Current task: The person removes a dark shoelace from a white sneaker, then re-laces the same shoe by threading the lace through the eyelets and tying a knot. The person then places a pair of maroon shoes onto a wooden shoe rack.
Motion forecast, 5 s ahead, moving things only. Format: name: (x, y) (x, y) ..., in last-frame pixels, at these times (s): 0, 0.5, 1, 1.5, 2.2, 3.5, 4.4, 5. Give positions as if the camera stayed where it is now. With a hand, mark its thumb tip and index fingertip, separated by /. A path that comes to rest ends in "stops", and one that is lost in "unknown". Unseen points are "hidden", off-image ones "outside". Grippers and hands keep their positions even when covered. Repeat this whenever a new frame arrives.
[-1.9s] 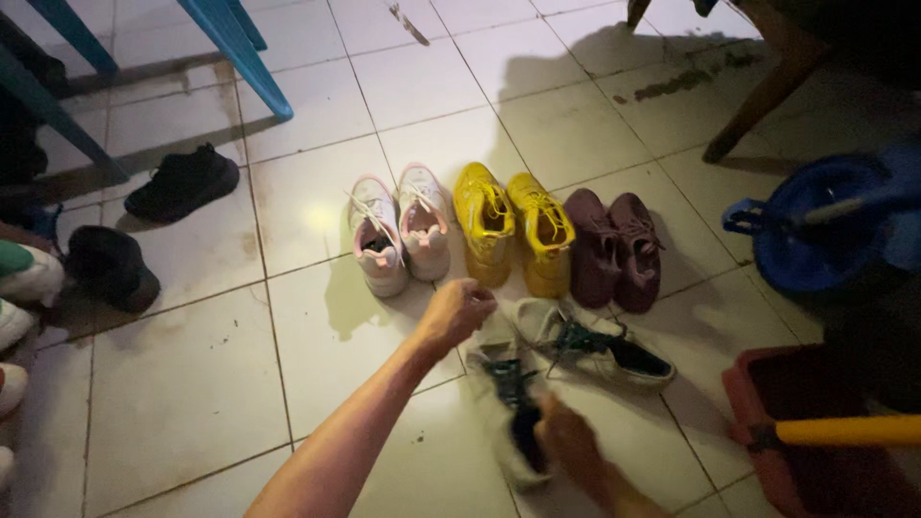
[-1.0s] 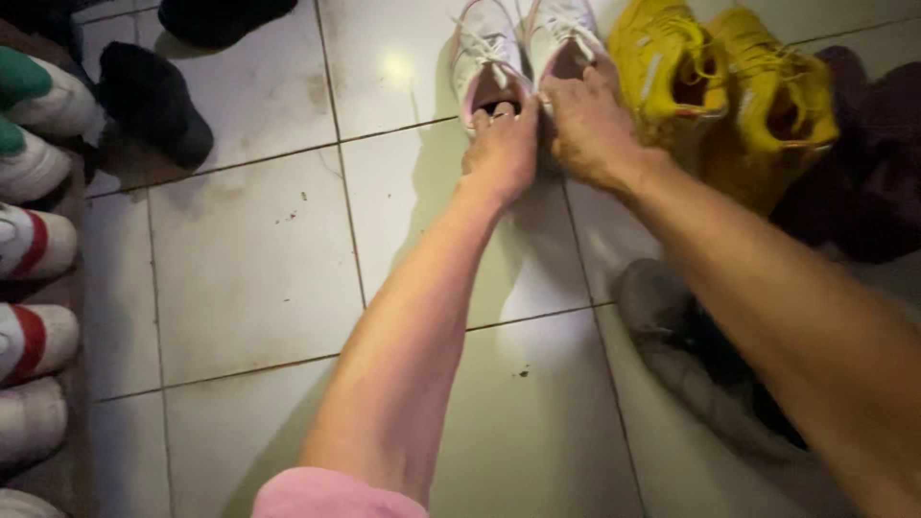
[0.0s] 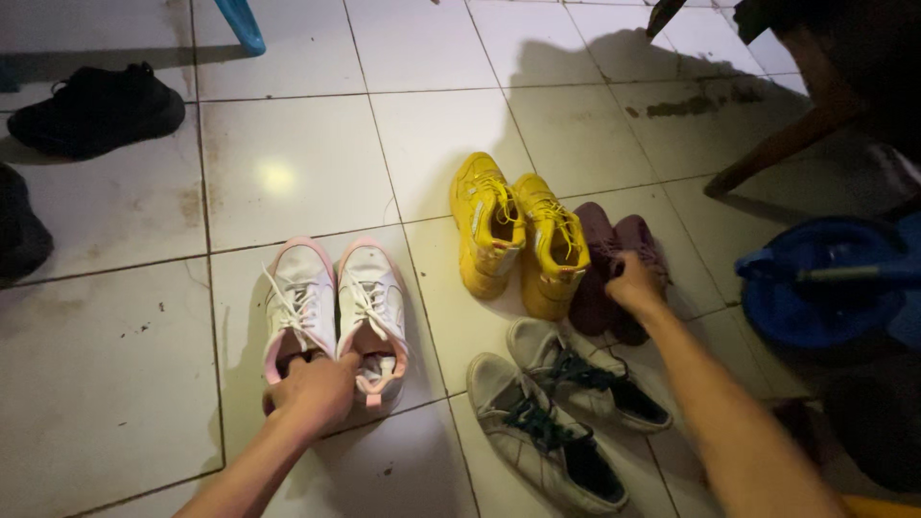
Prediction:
white and pink sneaker (left shoe): (299, 319) (309, 319) (285, 341) outside outside stops
white and pink sneaker (right shoe): (371, 319) (380, 321) (374, 335) (269, 458) (367, 386) stops
pair of maroon knit shoes: (616, 270) (624, 282) (665, 301) (505, 301) hidden hidden outside (103, 376)
left hand: (349, 375)/(353, 370) (362, 359)/(349, 365) (324, 408)/(338, 363) outside/(152, 451) unknown
right hand: (607, 287)/(618, 254) (598, 331)/(621, 311) (670, 293)/(690, 291) (537, 279)/(546, 265) unknown

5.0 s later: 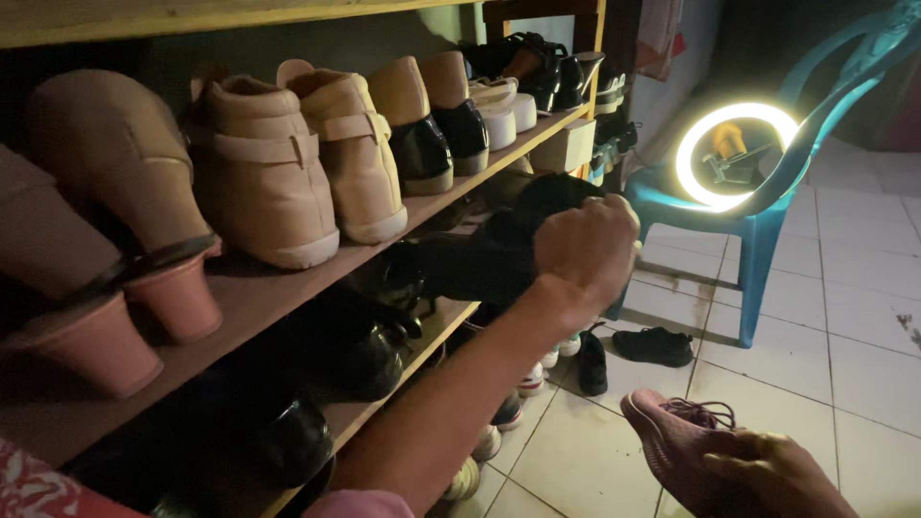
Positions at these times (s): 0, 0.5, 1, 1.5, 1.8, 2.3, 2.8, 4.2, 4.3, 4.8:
pair of maroon knit shoes: (698, 453) (748, 487) (758, 489) (706, 424) (631, 315) (529, 264) (462, 248) (469, 248) (471, 251) (479, 278)
pair of black leather dress shoes: (511, 242) (665, 366) (604, 473) (610, 474) (610, 474) (610, 474) (610, 474) hidden hidden hidden
black strappy heeled shoe: (391, 285) (391, 285) (391, 285) (391, 285) (405, 282) (382, 291) (414, 333) hidden hidden hidden
left hand: (634, 242)/(607, 215) (726, 343)/(673, 326) outside/(630, 517) (619, 340)/(606, 329) (486, 276)/(474, 264) (434, 285)/(424, 275) (431, 290)/(427, 283) (474, 262)/(473, 266) (477, 264)/(472, 265) (498, 273)/(484, 241)
right hand: (709, 458)/(709, 444) (748, 473)/(753, 474) (754, 478)/(766, 475) (708, 428)/(721, 420) (654, 336)/(669, 328) (541, 277)/(562, 269) (456, 275)/(457, 263) (492, 252)/(495, 238) (493, 251)/(494, 246) (512, 225)/(508, 215)

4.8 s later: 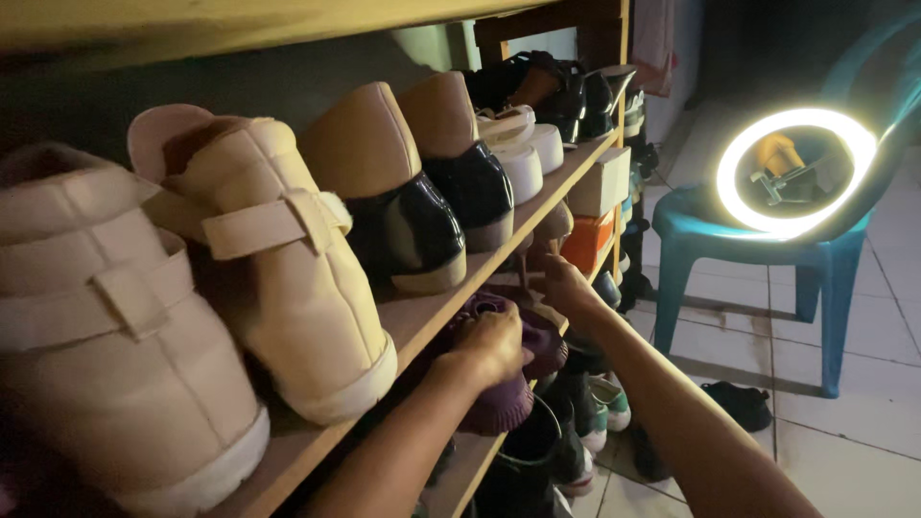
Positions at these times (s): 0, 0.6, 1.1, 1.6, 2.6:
beige stiletto (left shoe): (518, 252) (513, 254) (513, 248) (529, 224) (543, 252)
beige stiletto (right shoe): (551, 230) (572, 215) (569, 212) (563, 214) (573, 221)
left hand: (533, 355)/(509, 307) (526, 345)/(505, 310) (517, 282)/(499, 269) (546, 216)/(536, 211) (511, 423)/(473, 388)
right hand: (539, 274)/(530, 260) (512, 283)/(514, 276) (565, 272)/(573, 262) (566, 260)/(560, 252) (547, 340)/(536, 331)

